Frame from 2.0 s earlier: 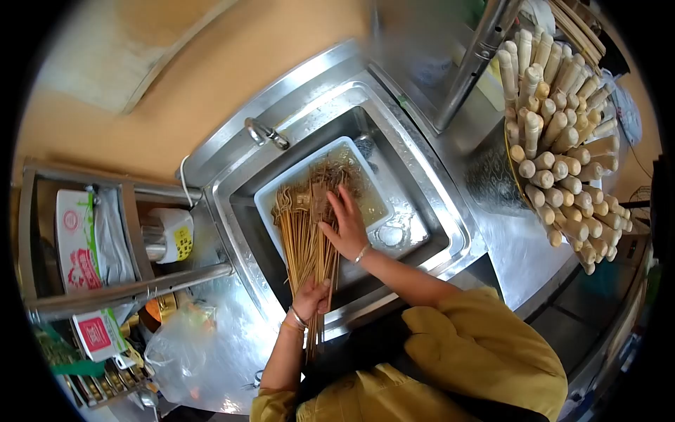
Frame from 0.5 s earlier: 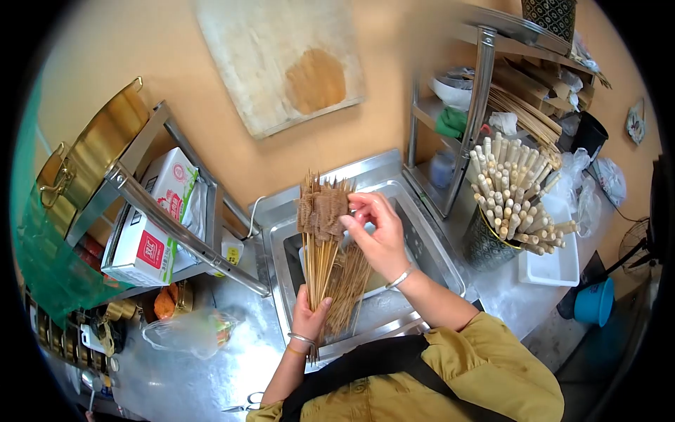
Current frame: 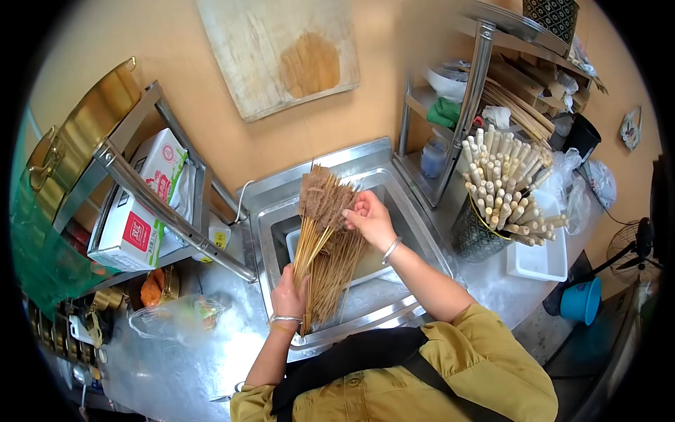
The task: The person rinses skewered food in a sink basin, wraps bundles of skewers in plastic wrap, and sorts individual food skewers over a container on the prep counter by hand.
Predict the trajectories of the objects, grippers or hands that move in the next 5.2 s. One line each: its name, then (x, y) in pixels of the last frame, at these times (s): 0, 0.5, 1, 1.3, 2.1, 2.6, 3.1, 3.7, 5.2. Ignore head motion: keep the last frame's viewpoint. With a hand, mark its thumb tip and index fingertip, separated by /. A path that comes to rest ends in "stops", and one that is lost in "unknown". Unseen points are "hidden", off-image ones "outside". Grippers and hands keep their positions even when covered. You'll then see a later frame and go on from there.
bundle of skewers with flat brown tripe slices: (313, 232) (316, 236) (317, 247) (321, 248) (313, 253) (313, 201) (313, 206) (311, 253) (521, 395)
left hand: (307, 276)/(296, 266) (290, 276)/(288, 255) (284, 280)/(287, 259) (284, 280)/(291, 260) (268, 276)/(275, 257) (327, 245)/(322, 247) (349, 219)/(346, 228) (355, 268)/(352, 276) (507, 392)/(508, 388)
right hand: (345, 211)/(353, 203) (367, 189)/(369, 174) (361, 214)/(361, 211) (356, 227)/(351, 221) (397, 185)/(391, 176) (333, 278)/(327, 265) (359, 270)/(361, 253) (418, 287)/(393, 291) outside

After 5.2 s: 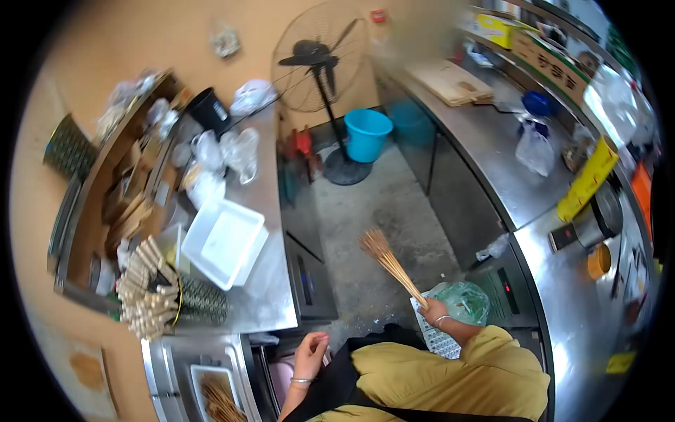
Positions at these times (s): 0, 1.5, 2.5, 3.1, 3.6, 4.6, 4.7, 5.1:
bundle of skewers with flat brown tripe slices: (395, 268) (366, 155) (352, 165) (356, 174) (361, 161) (298, 164) (290, 169) (269, 183)
left hand: (327, 340)/(326, 334) (384, 157)/(375, 155) (356, 172)/(351, 176) (368, 174)/(364, 179) (366, 167)/(361, 172) (306, 166)/(303, 173) (297, 169)/(293, 177) (275, 163)/(267, 170)
right hand: (418, 310)/(423, 304) (428, 176)/(428, 186) unknown

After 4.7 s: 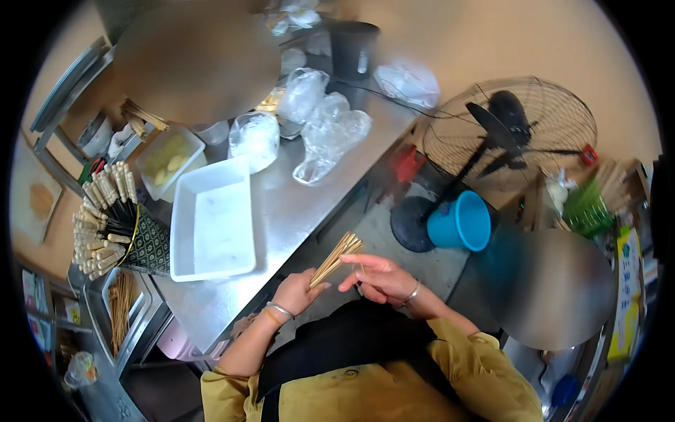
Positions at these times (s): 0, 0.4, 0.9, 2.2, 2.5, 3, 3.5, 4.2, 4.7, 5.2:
bundle of skewers with flat brown tripe slices: (325, 269) (271, 286) (282, 268) (290, 224) (317, 197) (322, 161) (259, 201) (371, 126) (329, 119) (355, 98)
clear plastic bag: (332, 137) (332, 137) (332, 137) (332, 137) (332, 137) (332, 137) (332, 137) (326, 136) (334, 151) (344, 167)
left hand: (328, 284)/(317, 280) (316, 247)/(300, 243) (309, 239)/(298, 223) (300, 229)/(283, 208) (320, 216)/(310, 192) (325, 170)/(317, 143) (319, 181)/(322, 172) (302, 158)/(298, 143) (329, 148)/(333, 149) (338, 174)/(308, 159)
right hand: (361, 274)/(341, 270) (315, 223)/(316, 219) (312, 212)/(295, 201) (328, 245)/(330, 246) (336, 122)/(328, 125) (348, 143)/(347, 144) (369, 164)/(339, 137) (386, 175)/(386, 170) (339, 151)/(342, 141) (358, 138)/(358, 133)

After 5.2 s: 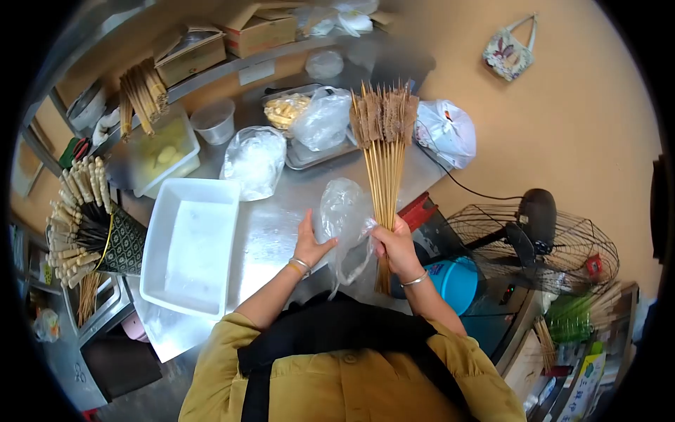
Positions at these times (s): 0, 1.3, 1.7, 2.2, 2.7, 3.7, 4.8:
bundle of skewers with flat brown tripe slices: (384, 174) (417, 151) (424, 170) (349, 195) (376, 207) (350, 248) (333, 172)
clear plastic bag: (346, 224) (318, 195) (318, 224) (344, 219) (310, 216) (316, 235) (329, 159)
left hand: (336, 241)/(308, 210) (300, 247)/(303, 225) (301, 235)/(305, 236) (310, 219)/(317, 231) (250, 192)/(261, 201) (301, 191)/(311, 191) (337, 246)/(334, 234)
right hand: (371, 229)/(373, 221) (399, 191)/(404, 184) (414, 212)/(416, 208) (359, 240)/(369, 213) (375, 259)/(377, 250) (381, 282)/(377, 267) (351, 225)/(346, 218)

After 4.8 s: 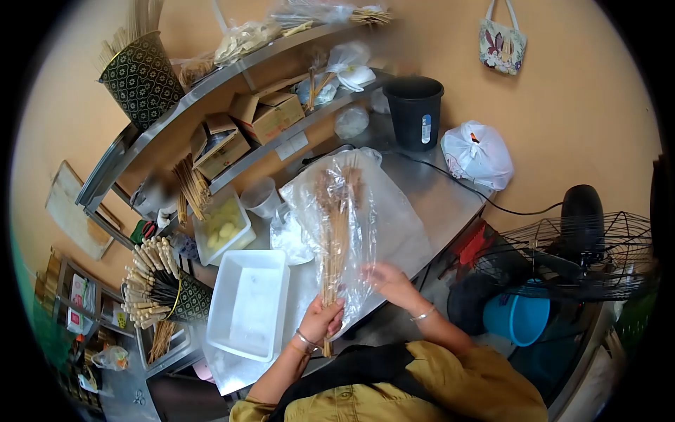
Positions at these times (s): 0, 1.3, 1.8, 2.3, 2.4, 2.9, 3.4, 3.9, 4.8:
bundle of skewers with flat brown tripe slices: (334, 237) (314, 255) (342, 298) (336, 305) (331, 289) (345, 301) (343, 305) (347, 298) (354, 299)
clear plastic bag: (348, 222) (335, 223) (354, 266) (348, 272) (347, 266) (362, 268) (359, 272) (364, 275) (374, 279)
left hand: (342, 300)/(344, 290) (284, 312)/(283, 302) (326, 312)/(339, 317) (300, 300)/(307, 305) (300, 281)/(309, 283) (347, 294)/(349, 288) (338, 291)/(343, 292) (336, 296)/(331, 297) (348, 296)/(343, 295)
right hand: (364, 280)/(361, 273) (368, 252)/(364, 254) (347, 292)/(339, 284) (347, 291)/(342, 290) (346, 296)/(343, 296) (336, 296)/(333, 293) (345, 281)/(341, 277) (350, 291)/(346, 290) (352, 299)/(344, 287)

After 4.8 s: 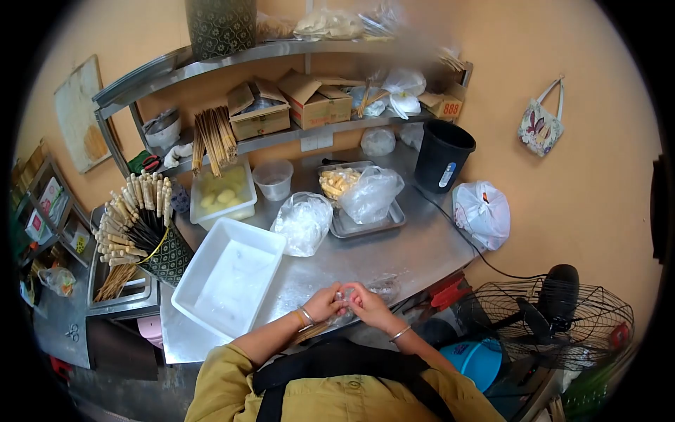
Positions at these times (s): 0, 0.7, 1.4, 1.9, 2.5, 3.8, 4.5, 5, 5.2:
bundle of skewers with flat brown tripe slices: (346, 306) (339, 303) (342, 309) (374, 285) (412, 257) hidden hidden hidden hidden
clear plastic bag: (372, 292) (375, 292) (379, 292) (394, 264) (417, 234) hidden hidden hidden hidden
bundle of skewers with thin brown meat strips: hidden hidden hidden hidden hidden (116, 270) (125, 273) (135, 276) (134, 274)
left hand: (347, 301)/(342, 299) (341, 296)/(347, 290) (329, 310)/(321, 305) (353, 312)/(350, 320) (293, 377)/(300, 377) (137, 409)/(140, 409) (107, 375)/(109, 376) (103, 372)/(105, 373) (80, 314)/(82, 313)
right hand: (350, 304)/(346, 291) (348, 296)/(342, 295) (351, 303)/(349, 301) (370, 312)/(371, 311) (344, 368)/(342, 370) (104, 282)/(107, 281) (119, 273)/(134, 265) (130, 276)/(142, 264) (127, 271)/(137, 263)

